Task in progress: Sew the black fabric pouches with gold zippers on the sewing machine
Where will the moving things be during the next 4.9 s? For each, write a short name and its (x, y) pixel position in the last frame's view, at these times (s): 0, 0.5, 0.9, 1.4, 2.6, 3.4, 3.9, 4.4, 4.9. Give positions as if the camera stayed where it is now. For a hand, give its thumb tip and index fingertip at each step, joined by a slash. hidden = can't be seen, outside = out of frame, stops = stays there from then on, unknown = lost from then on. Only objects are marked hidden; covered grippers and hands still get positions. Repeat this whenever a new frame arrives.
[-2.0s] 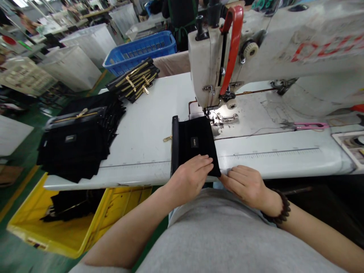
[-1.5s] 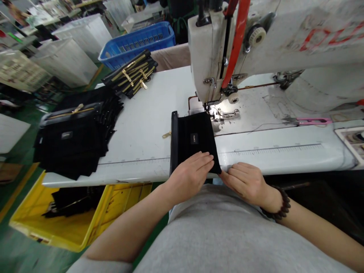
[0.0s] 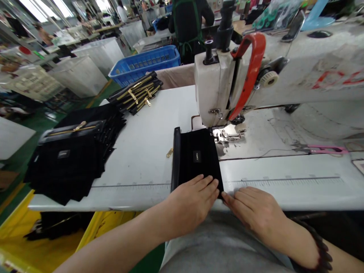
black fabric pouch with gold zipper: (197, 159) (196, 145) (194, 135) (192, 125) (188, 117) (190, 166) (190, 163) (189, 162) (187, 158)
left hand: (211, 203)/(219, 192) (205, 179)/(215, 172) (203, 165)/(212, 159) (201, 151)/(210, 145) (202, 137)/(207, 134) (210, 157)/(212, 145) (208, 152)/(210, 141) (208, 160)/(212, 147) (207, 158)/(212, 146)
right hand: (231, 204)/(224, 202) (223, 183)/(218, 176) (219, 169)/(216, 162) (217, 154)/(215, 150) (216, 150)/(213, 143) (220, 151)/(220, 151) (222, 154)/(216, 152) (225, 159)/(218, 156) (224, 153)/(218, 153)

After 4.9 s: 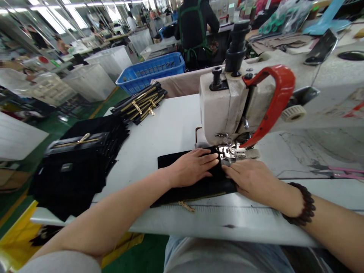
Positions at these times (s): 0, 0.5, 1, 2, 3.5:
black fabric pouch with gold zipper: (191, 176) (189, 174) (190, 171) (188, 154) (188, 151)
left hand: (213, 177)/(218, 163) (216, 199)/(222, 185) (217, 194)/(221, 182) (212, 173)/(216, 163) (207, 171)/(217, 165)
right hand: (231, 173)/(225, 172) (235, 190)/(231, 191) (235, 191)/(233, 195) (228, 170)/(227, 171) (233, 164)/(225, 164)

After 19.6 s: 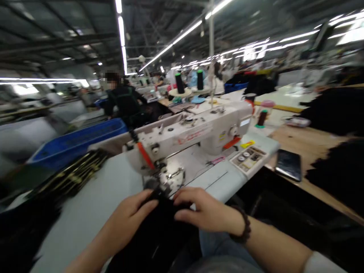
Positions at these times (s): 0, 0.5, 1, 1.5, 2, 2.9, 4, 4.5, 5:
black fabric pouch with gold zipper: (152, 237) (147, 254) (143, 256) (140, 256) (134, 258) (123, 260) (135, 236) (142, 209) (142, 210)
left hand: (157, 202)/(157, 208) (155, 205)/(155, 211) (151, 208)/(148, 221) (150, 211)/(152, 212) (146, 210)/(145, 217) (135, 210)/(134, 218) (149, 197)/(151, 197) (149, 180)/(150, 180) (154, 180)/(156, 178)
right hand: (171, 220)/(172, 215) (165, 208)/(167, 210) (155, 211)/(158, 214) (150, 214)/(157, 219) (145, 216)/(153, 219) (141, 219)/(145, 218) (164, 211)/(162, 214) (164, 190)/(161, 194) (165, 194)/(163, 198)

